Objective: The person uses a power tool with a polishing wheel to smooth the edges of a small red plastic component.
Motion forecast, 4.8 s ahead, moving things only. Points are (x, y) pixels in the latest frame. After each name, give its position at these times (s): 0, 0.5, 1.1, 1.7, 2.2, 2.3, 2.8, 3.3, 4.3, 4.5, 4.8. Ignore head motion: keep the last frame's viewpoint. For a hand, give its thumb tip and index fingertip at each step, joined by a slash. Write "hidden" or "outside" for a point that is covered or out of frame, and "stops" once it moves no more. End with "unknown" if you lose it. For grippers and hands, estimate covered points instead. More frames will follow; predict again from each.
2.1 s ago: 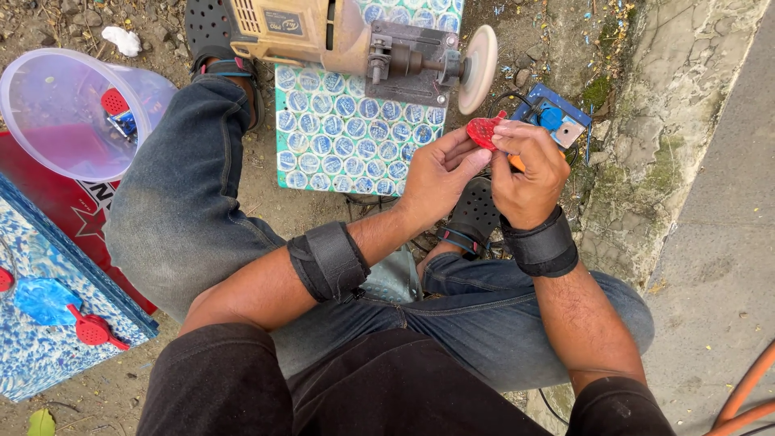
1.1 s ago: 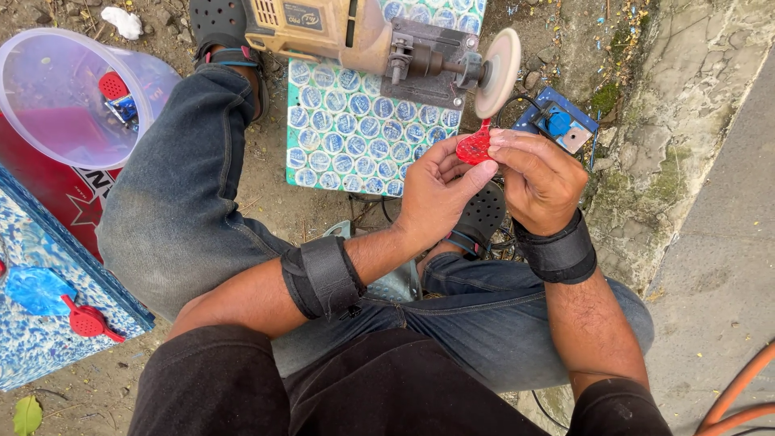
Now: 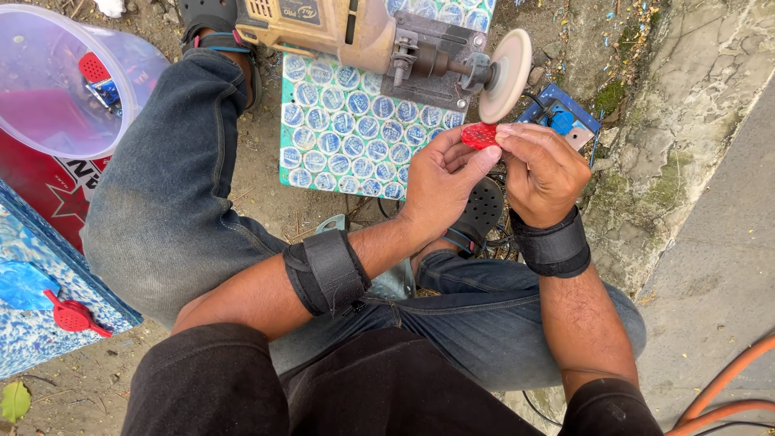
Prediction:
small red perforated plastic racket-shaped piece: (480, 134) (485, 131) (496, 128) (504, 124) (498, 127) (495, 129) (485, 126) (469, 133) (477, 131) (483, 130) (494, 129)
left hand: (491, 154)/(483, 127) (496, 150)/(489, 122) (503, 149)/(504, 121) (496, 137)/(505, 126) (490, 140)/(500, 134) (486, 140)/(497, 135) (475, 127)/(484, 126) (462, 138)/(471, 136) (469, 142)/(474, 132) (476, 140)/(483, 133) (486, 137)/(493, 129)
right hand: (509, 137)/(503, 137) (515, 134)/(509, 134) (517, 139)/(517, 139) (510, 139)/(511, 136) (506, 144)/(508, 145) (502, 149)/(504, 152) (504, 143)/(527, 105) (490, 151)/(507, 107) (494, 141)/(517, 101) (502, 140)/(527, 102) (512, 138)/(539, 102)

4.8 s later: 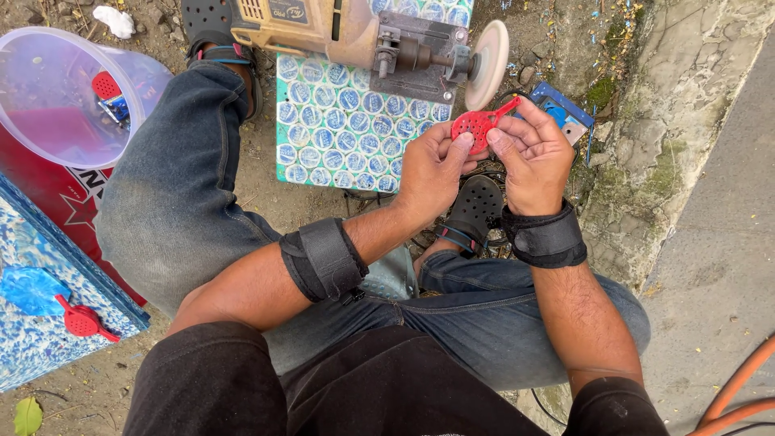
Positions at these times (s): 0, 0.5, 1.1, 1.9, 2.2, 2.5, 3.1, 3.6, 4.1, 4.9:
small red perforated plastic racket-shaped piece: (476, 128) (496, 124) (476, 131) (482, 131) (488, 134) (482, 129) (485, 128) (474, 126) (482, 126) (472, 123)
right hand: (494, 136)/(518, 101) (508, 134)/(539, 95) (493, 130)/(515, 97) (499, 133)/(532, 109) (495, 148)/(521, 133) (484, 140)/(498, 122) (487, 136)/(499, 118) (479, 130)/(486, 110) (489, 131)/(500, 115) (482, 121)/(491, 105)

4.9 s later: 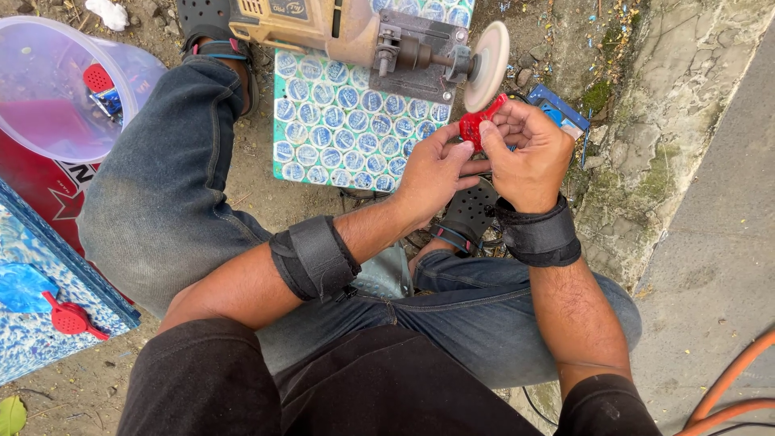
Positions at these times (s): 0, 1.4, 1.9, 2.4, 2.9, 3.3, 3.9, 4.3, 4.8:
small red perforated plastic racket-shaped piece: (476, 124) (480, 126) (480, 123) (480, 126) (491, 131) (496, 141) (481, 132) (473, 131) (480, 132)
left hand: (468, 145)/(474, 125) (471, 149)/(485, 135) (471, 146)/(487, 145) (472, 149)/(486, 143) (475, 148)/(486, 135) (479, 139)/(488, 131) (468, 142)/(474, 127) (461, 140)/(477, 131) (469, 143)/(485, 126)
right hand: (487, 122)/(496, 105) (486, 132)/(500, 118) (483, 129)/(497, 115) (484, 134)/(498, 121) (498, 141)/(520, 130) (498, 154)/(506, 138) (480, 140)/(485, 123) (471, 135)/(471, 119) (479, 138)/(481, 122)

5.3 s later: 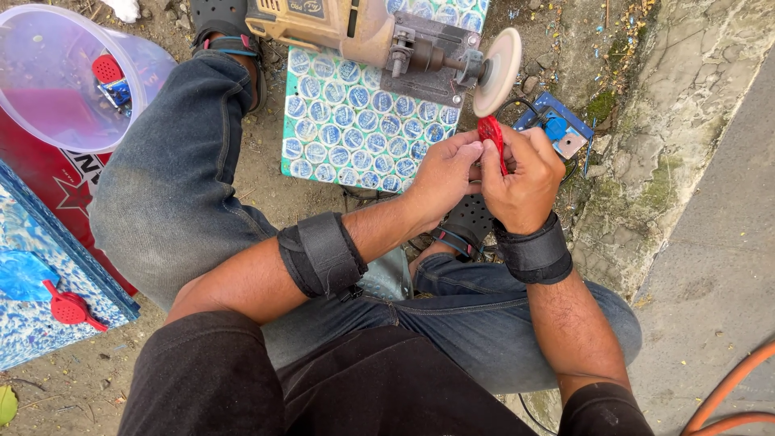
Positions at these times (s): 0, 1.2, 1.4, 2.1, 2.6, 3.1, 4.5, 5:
small red perforated plastic racket-shaped piece: (492, 136) (500, 132) (502, 133) (494, 133) (501, 132) (502, 148) (506, 125) (487, 135)
left hand: (478, 145)/(497, 134) (485, 148)/(497, 127) (488, 153)/(491, 121) (486, 144)/(484, 121) (492, 149)/(490, 124) (500, 154)/(487, 118) (487, 140)/(487, 131) (471, 150)/(468, 147)
right hand: (492, 141)/(496, 123) (501, 140)/(507, 123) (503, 141)/(507, 127) (490, 140)/(493, 129) (495, 138)/(500, 128) (500, 149)/(499, 129) (510, 131)/(522, 108) (491, 140)/(503, 113)

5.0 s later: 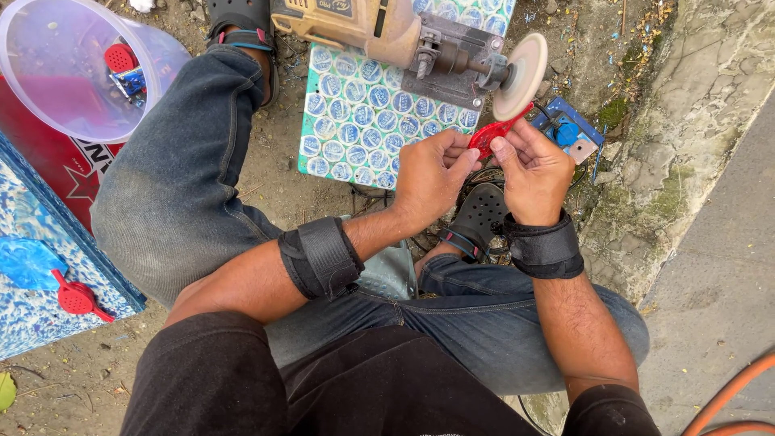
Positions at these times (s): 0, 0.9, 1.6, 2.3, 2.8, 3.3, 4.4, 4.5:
small red perforated plastic racket-shaped piece: (492, 136) (494, 135) (489, 141) (500, 165) stops
left hand: (475, 151)/(472, 148) (494, 154)/(486, 146) (487, 159)/(478, 151) (497, 159)/(504, 139) (493, 150)/(501, 142) (488, 140)/(495, 141) (496, 146)/(506, 138) (495, 146)/(506, 137)
right hand: (495, 141)/(509, 114) (506, 138)/(502, 121) (501, 145)/(491, 130) (504, 163)/(505, 148) (507, 175)/(509, 149) (512, 157)/(512, 140) (508, 176)/(516, 157) (507, 175)/(515, 156)

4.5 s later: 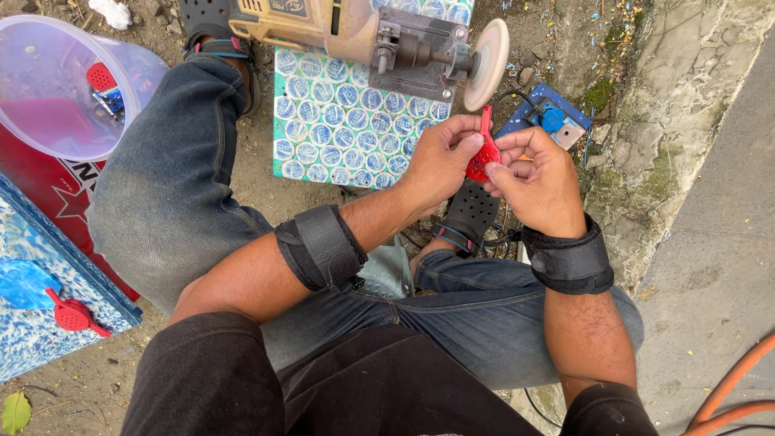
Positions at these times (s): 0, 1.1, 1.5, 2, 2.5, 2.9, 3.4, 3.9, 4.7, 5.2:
small red perforated plastic racket-shaped piece: (483, 154) (488, 144) (483, 143) (494, 207) (491, 142) (498, 136) (494, 132) (497, 133) (502, 134) (502, 122)
left hand: (479, 137)/(489, 128) (480, 138)/(493, 126) (480, 131)/(487, 129) (481, 189)/(491, 193) (475, 122)/(488, 123) (479, 121)/(496, 116) (475, 117)/(492, 117) (482, 120)/(497, 118) (477, 116)/(491, 121) (473, 121)/(485, 119)
right hand: (491, 166)/(499, 146) (482, 158)/(496, 153) (478, 154)/(487, 149) (489, 213)/(497, 203) (490, 148)/(497, 133) (501, 144)/(505, 127) (504, 139)/(501, 117) (508, 138)/(505, 120) (496, 132)/(499, 118) (492, 124)/(497, 114)

